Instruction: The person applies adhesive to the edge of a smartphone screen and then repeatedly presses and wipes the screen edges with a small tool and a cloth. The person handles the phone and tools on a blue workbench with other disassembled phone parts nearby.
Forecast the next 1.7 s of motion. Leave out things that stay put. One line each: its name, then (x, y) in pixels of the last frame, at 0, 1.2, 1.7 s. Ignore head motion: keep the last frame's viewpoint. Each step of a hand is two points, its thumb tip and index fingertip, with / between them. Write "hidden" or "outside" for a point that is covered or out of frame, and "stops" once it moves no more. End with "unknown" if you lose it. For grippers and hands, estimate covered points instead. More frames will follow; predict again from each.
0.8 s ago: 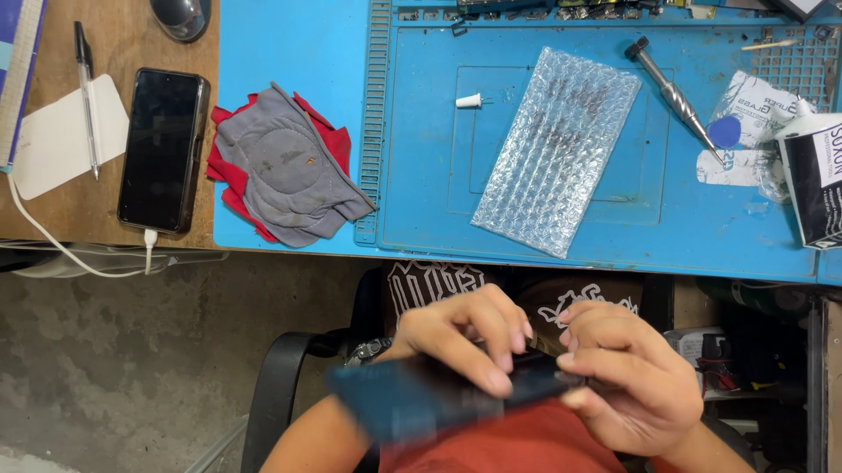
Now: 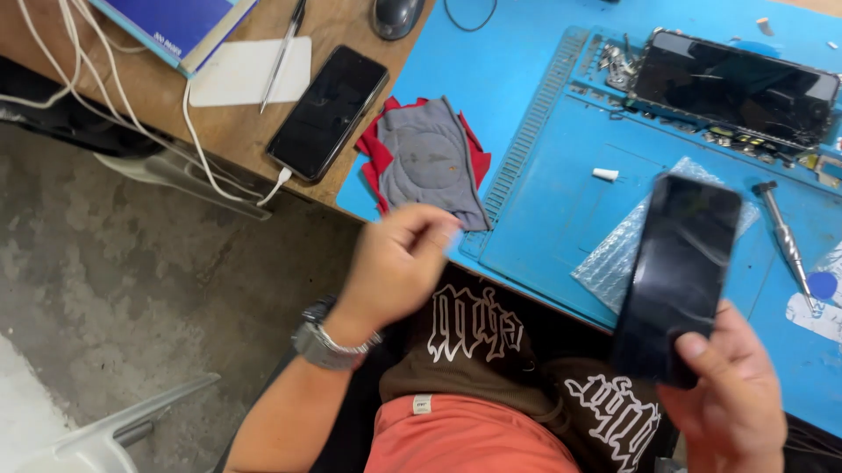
black smartphone screen: (678, 279) (672, 235) (668, 237)
left hand: (448, 226)/(458, 228) (396, 226)/(399, 221) (397, 234)/(400, 228)
right hand: (683, 340)/(677, 292) (686, 283)/(705, 240) (681, 286)/(703, 240)

